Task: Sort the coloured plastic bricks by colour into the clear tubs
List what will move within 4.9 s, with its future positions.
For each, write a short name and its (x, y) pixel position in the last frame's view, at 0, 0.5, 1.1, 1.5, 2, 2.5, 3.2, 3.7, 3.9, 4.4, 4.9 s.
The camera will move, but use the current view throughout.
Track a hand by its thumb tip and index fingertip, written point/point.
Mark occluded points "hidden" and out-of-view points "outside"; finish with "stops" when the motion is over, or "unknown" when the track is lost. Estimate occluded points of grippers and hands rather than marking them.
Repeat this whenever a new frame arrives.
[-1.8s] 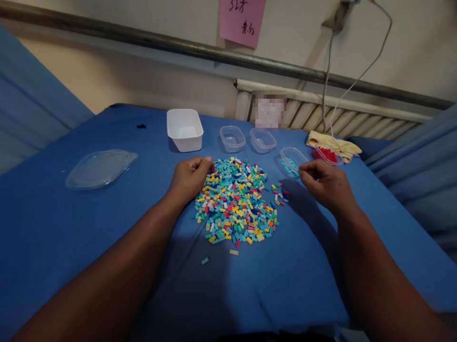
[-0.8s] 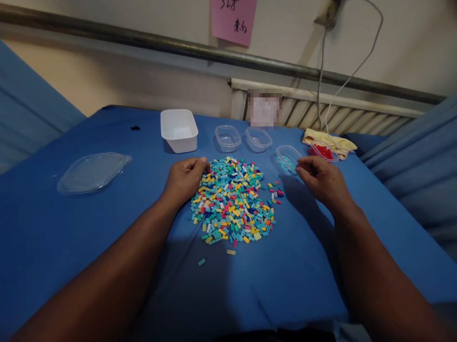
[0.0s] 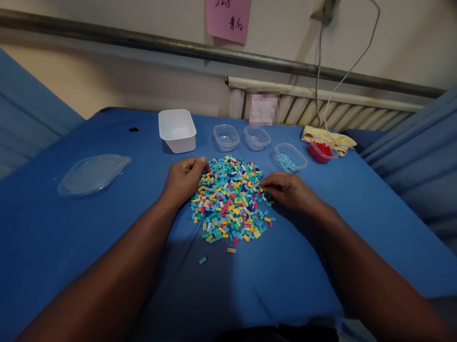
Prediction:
right hand: (264, 190)/(258, 190) (271, 191)/(266, 192) (266, 199)/(260, 199) (280, 203)/(269, 203) (277, 222)/(262, 215) (279, 219)/(276, 225) (294, 174)/(291, 171) (273, 192)/(268, 192) (261, 216)/(255, 216) (284, 199)/(276, 199) (284, 210)/(277, 208)

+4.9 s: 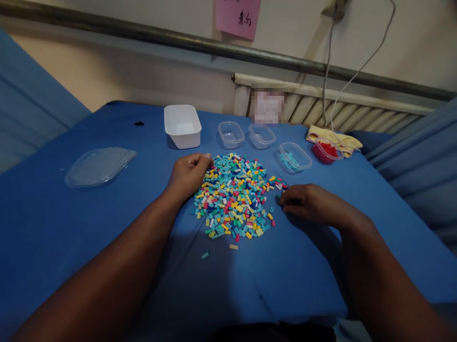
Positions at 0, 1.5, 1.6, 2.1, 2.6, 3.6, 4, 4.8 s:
right hand: (287, 209)/(280, 207) (273, 220)/(267, 223) (274, 220)/(267, 223) (276, 218)/(270, 221) (275, 220)/(271, 224) (276, 236)/(270, 237) (269, 238)/(269, 240) (266, 239)/(267, 246)

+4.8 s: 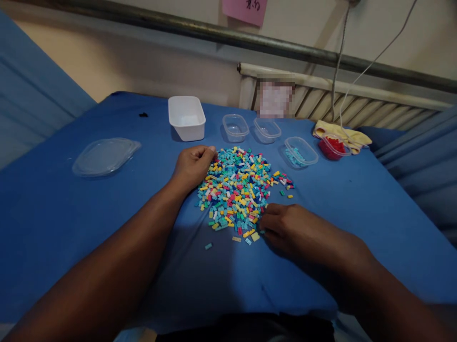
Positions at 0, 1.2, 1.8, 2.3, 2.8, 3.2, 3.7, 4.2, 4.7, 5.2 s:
teal plastic brick: (208, 246) (208, 246) (208, 246) (208, 246) (208, 246) (208, 246) (208, 246) (208, 246) (208, 246) (249, 207)
right hand: (268, 232)/(269, 239) (312, 153)/(308, 148) (267, 208)/(260, 210) (276, 208)/(267, 204) (275, 210)/(267, 210) (277, 228)/(273, 234) (307, 156)/(304, 154) (260, 229)/(257, 232) (251, 248)/(252, 251) (206, 265)/(210, 271)

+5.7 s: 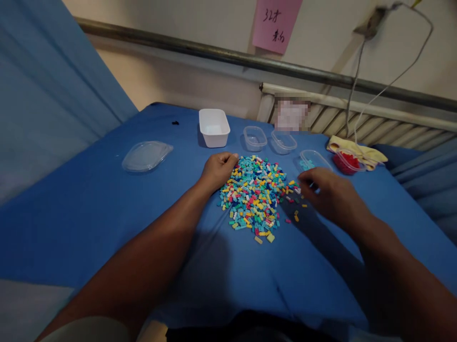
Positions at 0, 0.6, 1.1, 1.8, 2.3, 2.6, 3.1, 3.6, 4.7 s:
pile of mixed coloured bricks: (255, 195) (255, 195) (255, 195) (255, 195) (255, 195) (255, 195) (255, 195) (255, 195) (260, 182)
left hand: (238, 155)/(235, 168) (237, 155)/(235, 166) (237, 155)/(235, 165) (237, 154)/(235, 165) (237, 154)/(235, 164) (237, 154)/(235, 165) (237, 154)/(235, 165) (237, 154)/(235, 162) (279, 231)/(276, 201)
right hand: (301, 186)/(295, 183) (286, 175)/(278, 173) (287, 180)/(280, 180) (304, 160)/(299, 159) (283, 171)/(277, 169) (287, 168)/(285, 166) (309, 154)/(307, 155) (280, 221)/(272, 194) (294, 237)/(281, 205)

